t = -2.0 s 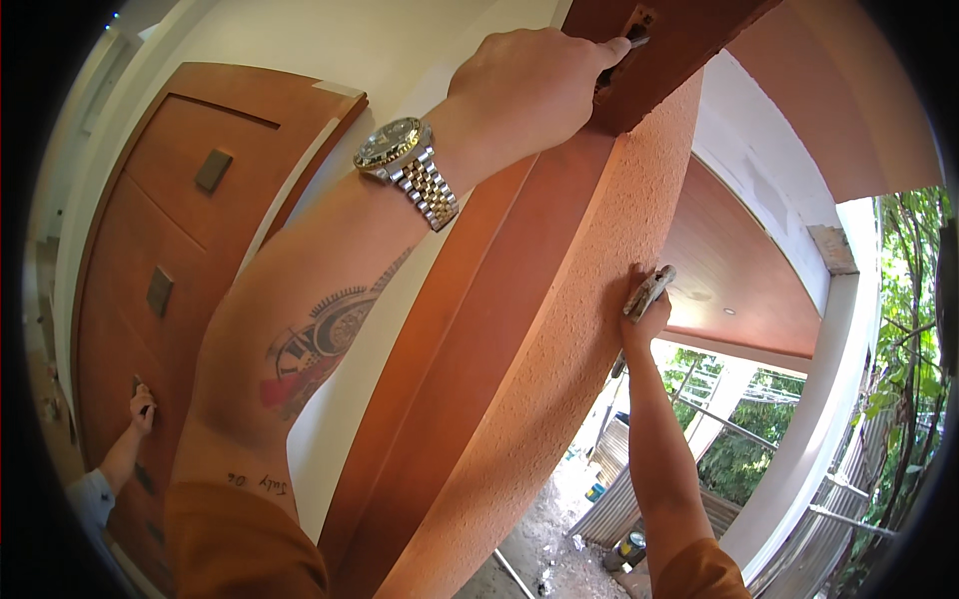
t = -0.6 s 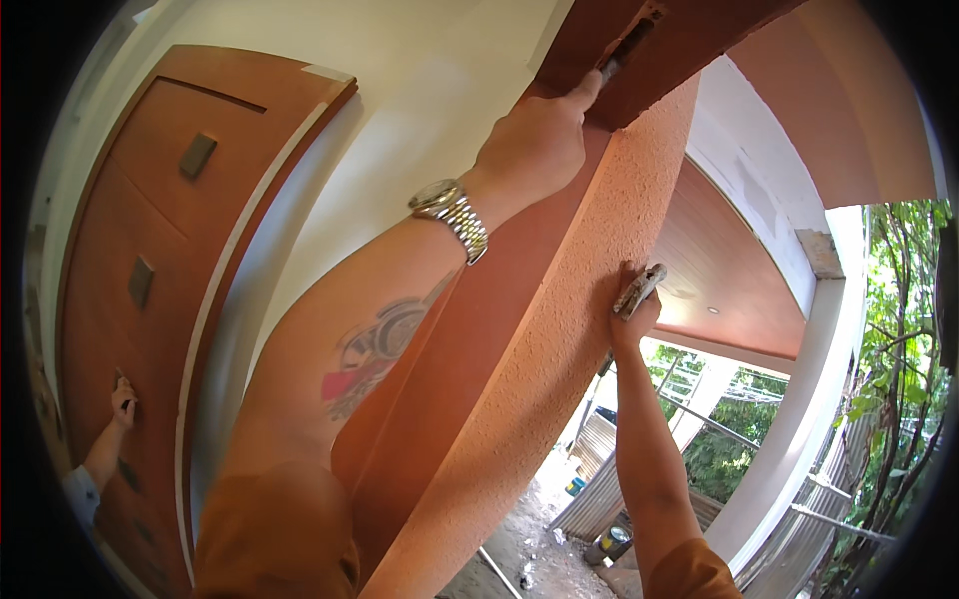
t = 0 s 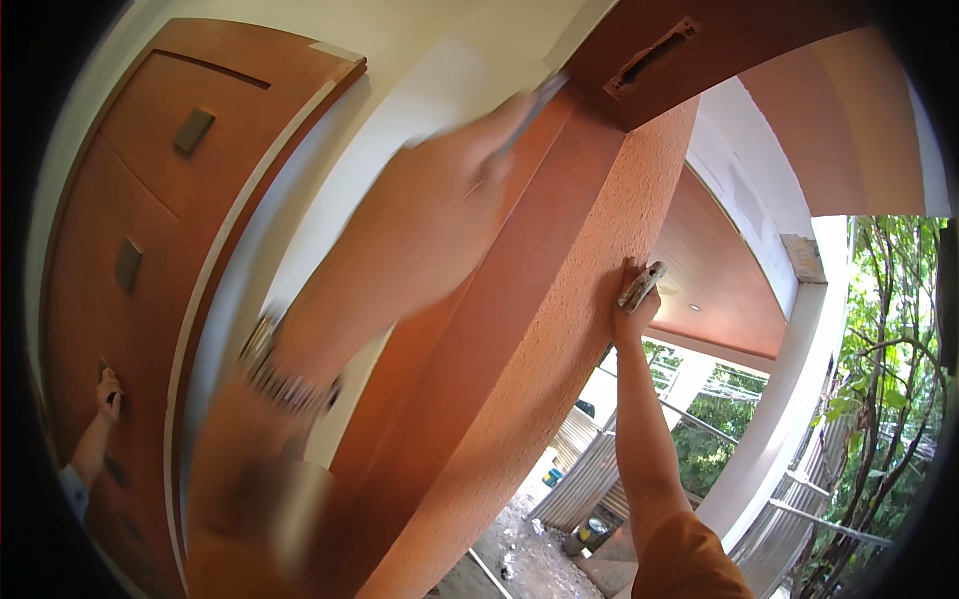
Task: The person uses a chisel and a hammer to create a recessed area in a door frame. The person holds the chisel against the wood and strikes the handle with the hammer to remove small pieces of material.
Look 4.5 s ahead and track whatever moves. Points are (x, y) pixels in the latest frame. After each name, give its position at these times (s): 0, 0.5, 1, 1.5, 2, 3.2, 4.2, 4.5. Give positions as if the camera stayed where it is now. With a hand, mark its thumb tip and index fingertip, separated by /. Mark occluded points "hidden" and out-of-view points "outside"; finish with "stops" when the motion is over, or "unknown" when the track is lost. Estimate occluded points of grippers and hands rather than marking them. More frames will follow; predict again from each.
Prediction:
blue-handled chisel: (521, 123) hidden hidden hidden hidden outside hidden hidden
claw hammer: (638, 291) (635, 286) (637, 290) (626, 291) (625, 332) outside hidden hidden
left hand: (475, 179)/(502, 113) outside outside outside unknown
right hand: (630, 261)/(625, 282) (626, 258)/(622, 269) (629, 260)/(624, 270) (618, 261)/(615, 281) (633, 301)/(633, 284) outside outside outside

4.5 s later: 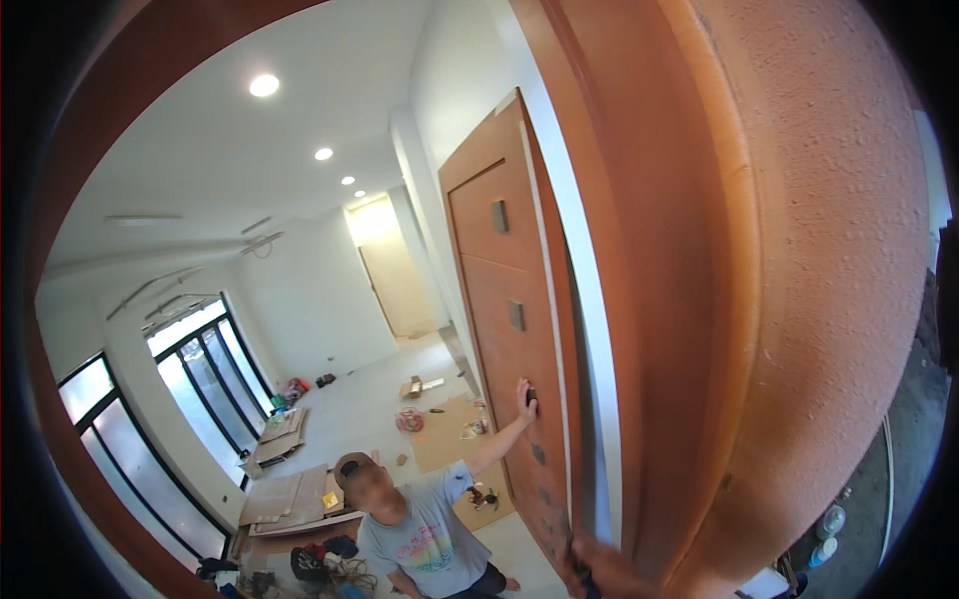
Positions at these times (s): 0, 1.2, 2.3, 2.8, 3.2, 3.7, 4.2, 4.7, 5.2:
blue-handled chisel: hidden (496, 73) (584, 34) (599, 26) (596, 27) (591, 28) (585, 35) stops
claw hammer: hidden hidden hidden hidden hidden (531, 531) (502, 363) (557, 257) (574, 277)
left hand: outside outside outside (528, 591)/(527, 594) outside/(533, 595) (521, 559)/(524, 554) (524, 389)/(504, 361) (575, 283)/(543, 266) (586, 281)/(555, 263)
right hand: (568, 552)/(555, 565) (453, 3)/(447, 3) outside outside outside outside outside stops

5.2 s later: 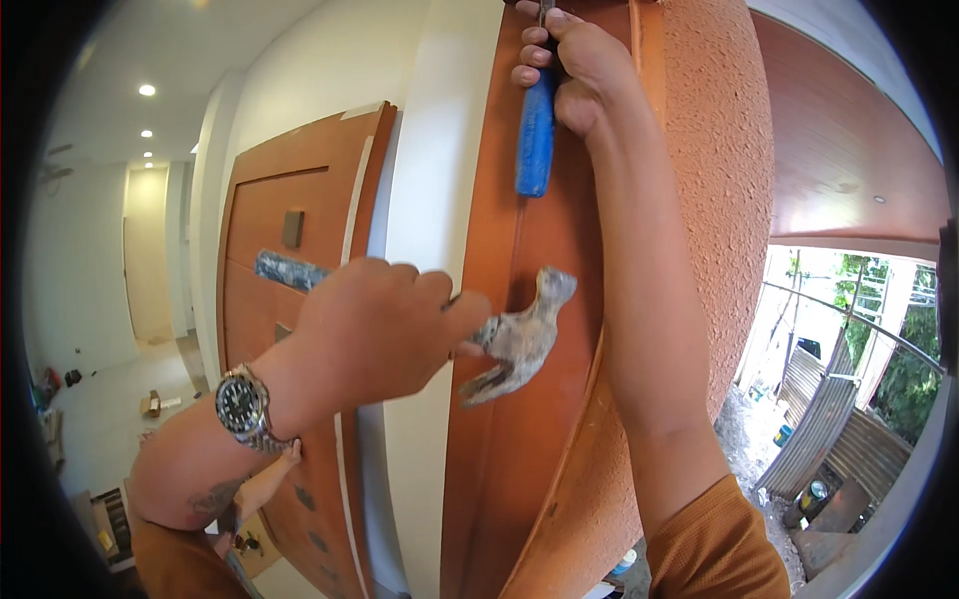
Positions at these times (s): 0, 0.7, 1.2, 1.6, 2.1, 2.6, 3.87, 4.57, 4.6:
blue-handled chisel: (539, 103) (548, 103) (554, 103) (555, 99) (560, 95) stops
claw hammer: (447, 322) (447, 272) (451, 321) (453, 316) (451, 276) (472, 306) (479, 322) stops
left hand: (457, 328)/(431, 304) (470, 304)/(433, 279) (465, 351)/(436, 324) (466, 347)/(439, 318) (487, 312)/(449, 284) (500, 329)/(462, 299) (504, 358)/(468, 325) (510, 327)/(464, 293) (511, 333)/(465, 298)

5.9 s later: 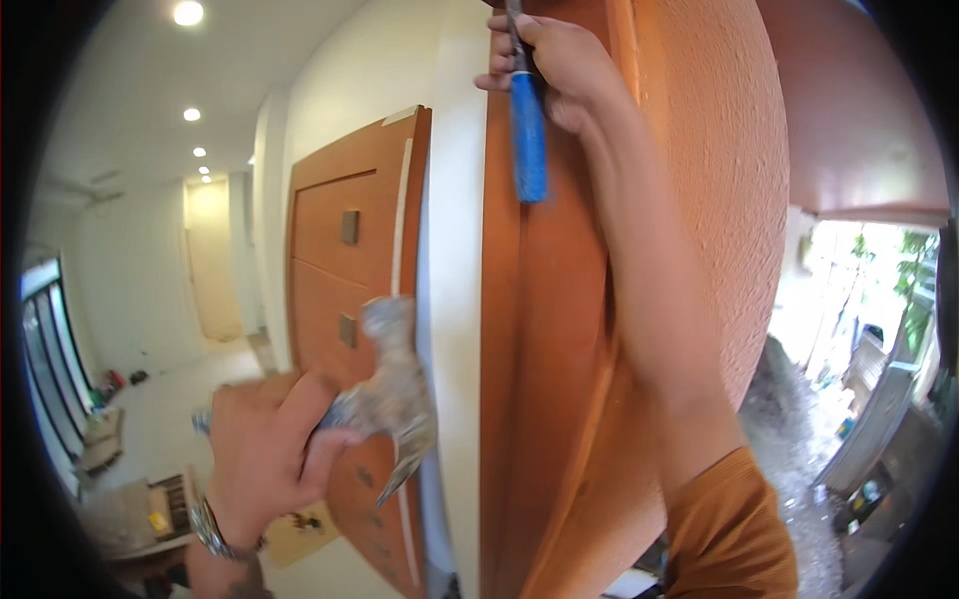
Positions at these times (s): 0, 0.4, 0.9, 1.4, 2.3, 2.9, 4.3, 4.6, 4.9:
blue-handled chisel: (524, 102) (487, 93) (445, 89) (446, 89) (440, 86) (436, 86) (446, 83) (456, 95) (443, 91)
claw hammer: (339, 412) (244, 563) outside outside (276, 493) (378, 262) (373, 249) (378, 315) (363, 342)
left hand: (356, 428)/(326, 406) (242, 573)/(221, 551) outside outside (296, 505)/(257, 485) (409, 290)/(377, 270) (405, 300)/(377, 274) (406, 345)/(372, 320) (388, 366)/(351, 340)
right hand: (527, 16)/(495, 28) (475, 9)/(458, 13) (446, 11)/(433, 14) (444, 9)/(436, 11) (437, 8)/(431, 9) (437, 3)/(434, 6) (448, 7)/(442, 8) (445, 15)/(435, 17) (444, 9)/(435, 9)

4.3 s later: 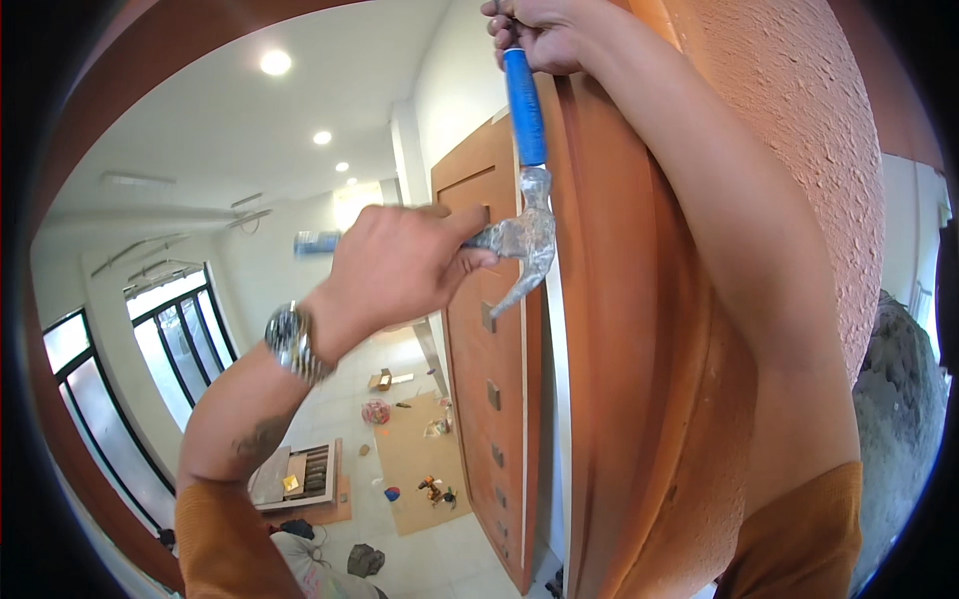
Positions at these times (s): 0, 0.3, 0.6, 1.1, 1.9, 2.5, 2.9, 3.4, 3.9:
claw hammer: (457, 240) (459, 296) (446, 319) (441, 325) (455, 319) (450, 318) (452, 303) (447, 278) (447, 250)
left hand: (488, 283)/(462, 262) (484, 324)/(454, 300) (466, 341)/(435, 317) (462, 350)/(432, 324) (477, 346)/(443, 321) (473, 346)/(441, 321) (476, 328)/(442, 305) (466, 299)/(435, 279) (473, 275)/(437, 257)

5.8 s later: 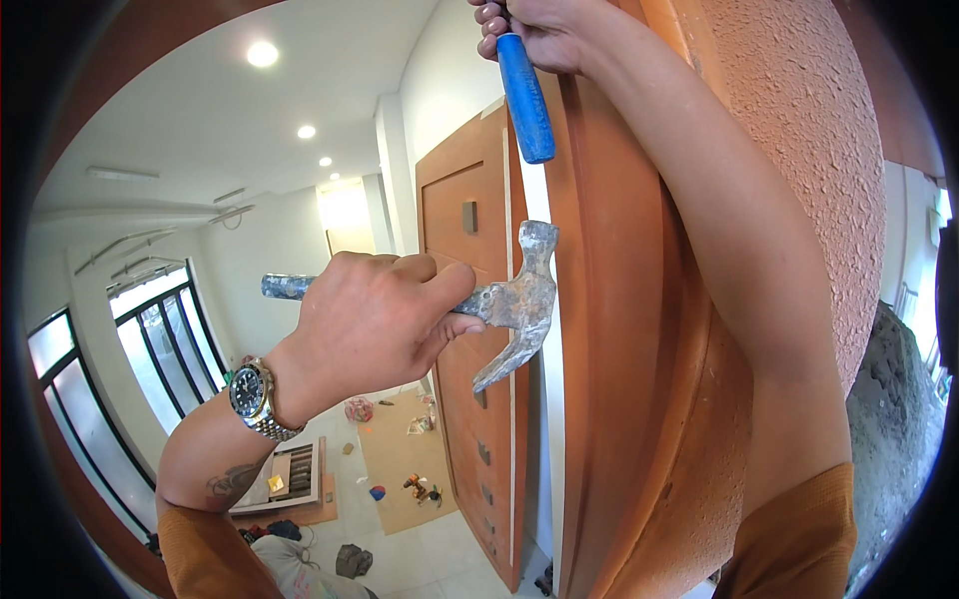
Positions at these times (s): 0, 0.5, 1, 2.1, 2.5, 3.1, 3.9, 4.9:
blue-handled chisel: (518, 69) (519, 67) (513, 68) (496, 75) stops
claw hammer: (447, 299) (446, 297) (446, 293) (437, 287) (428, 244) (422, 312) hidden hidden
left hand: (477, 325)/(435, 301) (475, 324)/(434, 299) (472, 319)/(434, 293) (455, 296)/(429, 272) (450, 268)/(421, 251) (442, 336)/(410, 313) unknown
right hand: outside outside outside outside/(460, 1) outside outside/(463, 2) outside (469, 1)/(455, 6)

